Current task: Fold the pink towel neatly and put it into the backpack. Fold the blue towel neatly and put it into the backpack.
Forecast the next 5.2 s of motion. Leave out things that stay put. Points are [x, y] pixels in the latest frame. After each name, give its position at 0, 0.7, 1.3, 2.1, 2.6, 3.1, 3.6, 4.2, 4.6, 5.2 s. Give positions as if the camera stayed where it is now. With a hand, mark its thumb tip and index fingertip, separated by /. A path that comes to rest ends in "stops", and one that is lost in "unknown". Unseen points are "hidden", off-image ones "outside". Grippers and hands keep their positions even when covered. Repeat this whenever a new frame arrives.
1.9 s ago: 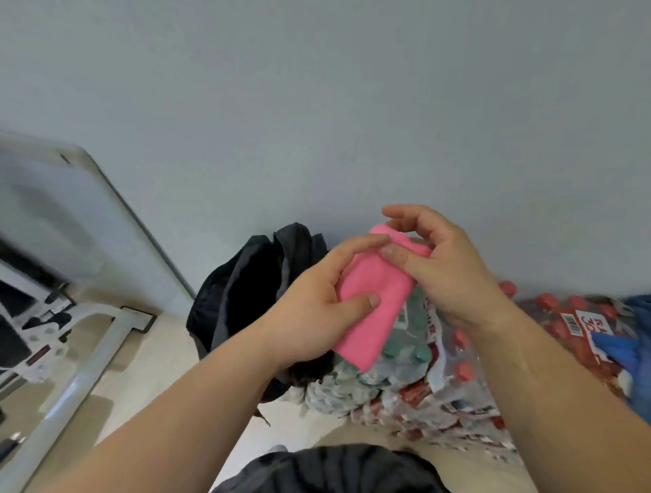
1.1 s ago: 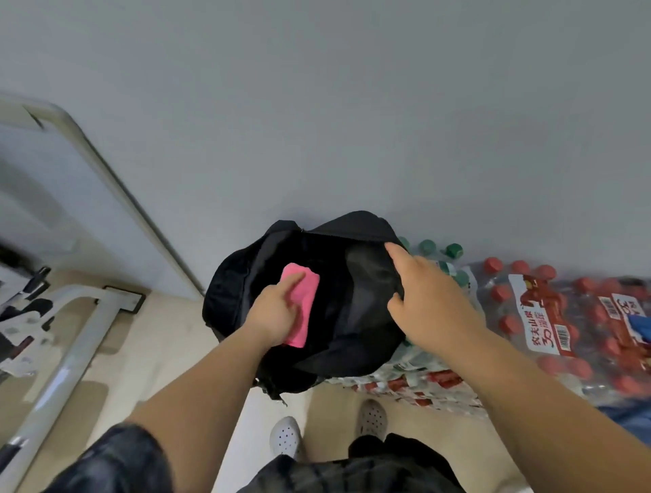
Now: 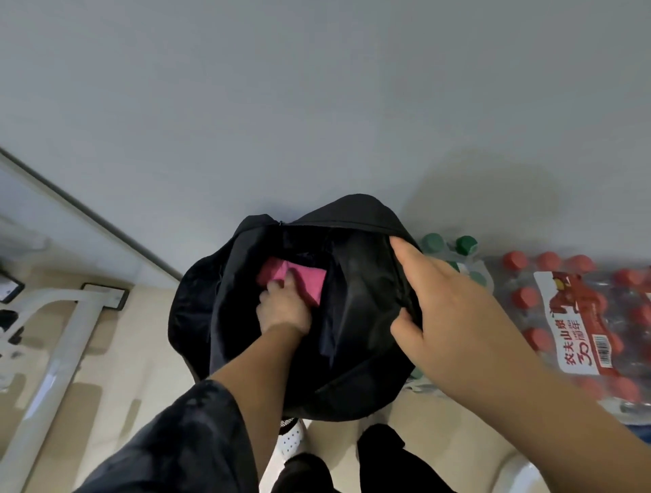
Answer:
black Adidas backpack: [305, 310] [301, 311] [282, 324] [287, 302] stops
left hand: [298, 300]/[287, 265] [308, 285]/[299, 253] [457, 310]/[442, 258] outside outside outside outside outside outside/[628, 489] outside/[624, 376]
right hand: [397, 306]/[381, 229] [397, 304]/[390, 232] [465, 345]/[476, 261] outside outside outside outside outside outside outside

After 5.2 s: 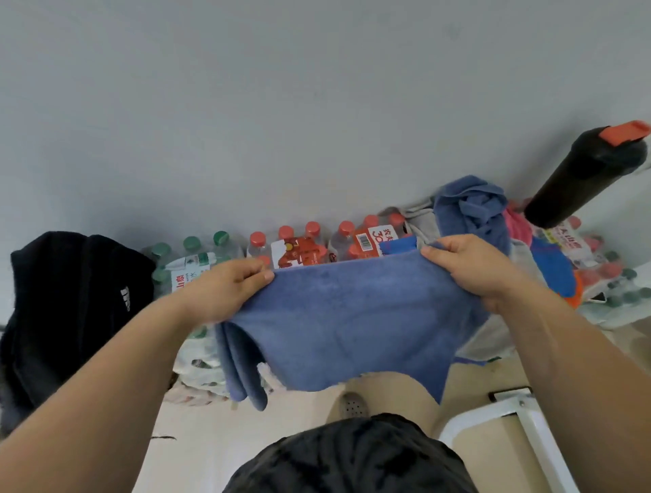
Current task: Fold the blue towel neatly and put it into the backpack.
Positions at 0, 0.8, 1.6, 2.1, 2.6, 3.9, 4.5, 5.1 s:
blue towel: [351, 320] [336, 273] [335, 277] [338, 279] [300, 279] [289, 284] [252, 287] [349, 263]
left hand: [271, 272]/[257, 291] [297, 243]/[281, 221] [232, 301]/[209, 290] [216, 345]/[216, 346] [155, 251]/[151, 253] [177, 309]/[175, 316] [156, 319]/[160, 322] [357, 302]/[349, 291]
right hand: [421, 250]/[422, 271] [348, 270]/[355, 232] [355, 268]/[362, 233] [290, 317]/[275, 281] [281, 299]/[275, 281] [232, 237]/[237, 254] [185, 183]/[170, 193] [347, 175]/[350, 164]

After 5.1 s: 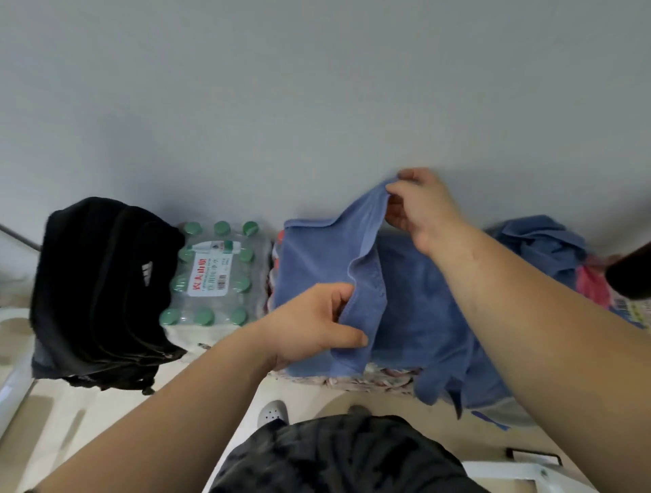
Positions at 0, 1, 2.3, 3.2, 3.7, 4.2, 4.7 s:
blue towel: [366, 290] [376, 296] [333, 302] [337, 298] [353, 296] [349, 298] [346, 303]
left hand: [360, 341]/[356, 323] [344, 316]/[342, 323] [262, 323]/[236, 329] [394, 322]/[384, 327] [414, 316]/[400, 321] [394, 332]/[394, 332] [395, 344]/[403, 334]
right hand: [388, 190]/[393, 179] [396, 265]/[400, 238] [319, 294]/[330, 270] [397, 258]/[401, 259] [422, 244]/[427, 240] [419, 288]/[429, 294] [433, 355]/[437, 349]

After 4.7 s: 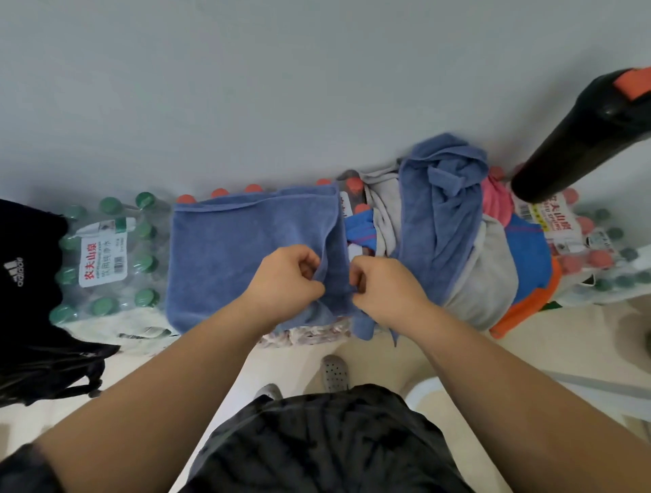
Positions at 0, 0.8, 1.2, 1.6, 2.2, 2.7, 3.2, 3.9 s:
blue towel: [256, 259] [269, 263] [266, 262] [263, 262] [264, 262] [249, 271] [174, 346] [117, 410]
left hand: [312, 289]/[318, 278] [259, 223]/[259, 203] [220, 219]/[216, 204] [189, 216]/[196, 209] [177, 211]/[184, 209] [130, 246]/[144, 229] [16, 343]/[43, 340] outside
right hand: [356, 292]/[357, 286] [329, 214]/[340, 218] [339, 203]/[337, 198] [339, 190]/[333, 181] [333, 189]/[336, 192] [332, 198]/[323, 191] [311, 271]/[305, 281] [258, 343]/[251, 353]

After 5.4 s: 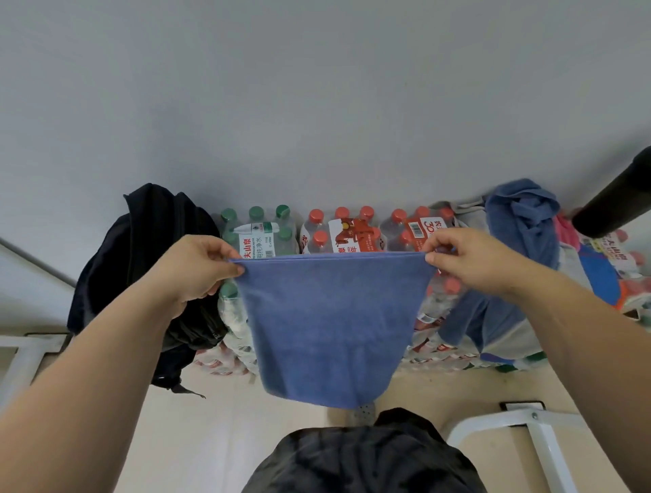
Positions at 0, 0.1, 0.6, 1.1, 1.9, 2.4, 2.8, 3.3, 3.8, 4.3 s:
blue towel: [331, 323] [331, 304] [326, 263] [320, 233] [322, 259] [315, 259] [318, 263] [320, 262] [323, 261] [304, 251]
left hand: [239, 270]/[237, 269] [240, 260]/[239, 261] [252, 219]/[254, 219] [253, 184]/[247, 177] [233, 297]/[242, 295] [277, 252]/[268, 244] [304, 275]/[272, 240] [272, 276]/[263, 252] [268, 267]/[270, 251] [249, 249]/[243, 219]
right hand: [427, 255]/[424, 261] [414, 248]/[412, 252] [384, 210]/[380, 211] [382, 178]/[380, 175] [394, 279]/[391, 276] [342, 246]/[342, 228] [327, 268]/[333, 230] [330, 263]/[334, 228] [331, 263]/[334, 230] [298, 267]/[301, 231]

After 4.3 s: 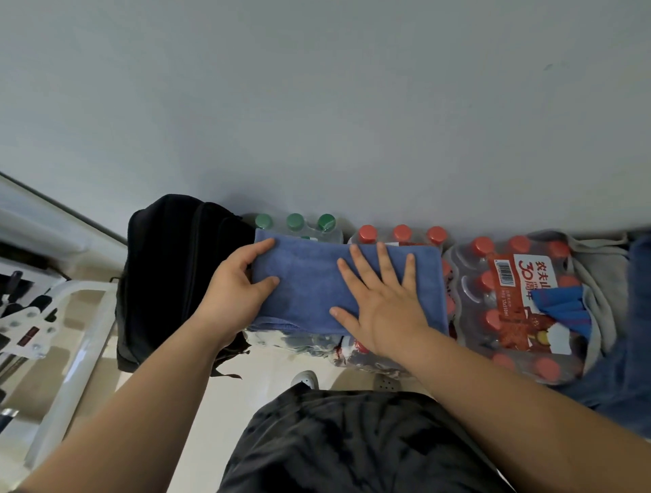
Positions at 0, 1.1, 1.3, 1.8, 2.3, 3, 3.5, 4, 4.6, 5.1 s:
blue towel: [344, 288] [404, 286] [406, 287] [402, 289] [395, 289] [406, 282] [408, 276] [413, 273] [424, 276] [417, 281]
left hand: [276, 280]/[274, 241] [407, 288]/[422, 256] [426, 293]/[416, 248] [437, 311]/[418, 252] [379, 304]/[344, 262] [377, 266]/[379, 246] [393, 266]/[389, 246] [400, 310]/[394, 254] [420, 262]/[408, 227] [413, 278]/[416, 232]
right hand: [333, 306]/[344, 257] [433, 302]/[421, 299] [440, 307]/[431, 305] [443, 289]/[432, 260] [406, 307]/[387, 259] [425, 285]/[424, 233] [425, 280]/[419, 242] [437, 302]/[429, 257] [443, 301]/[427, 264] [429, 282]/[428, 242]

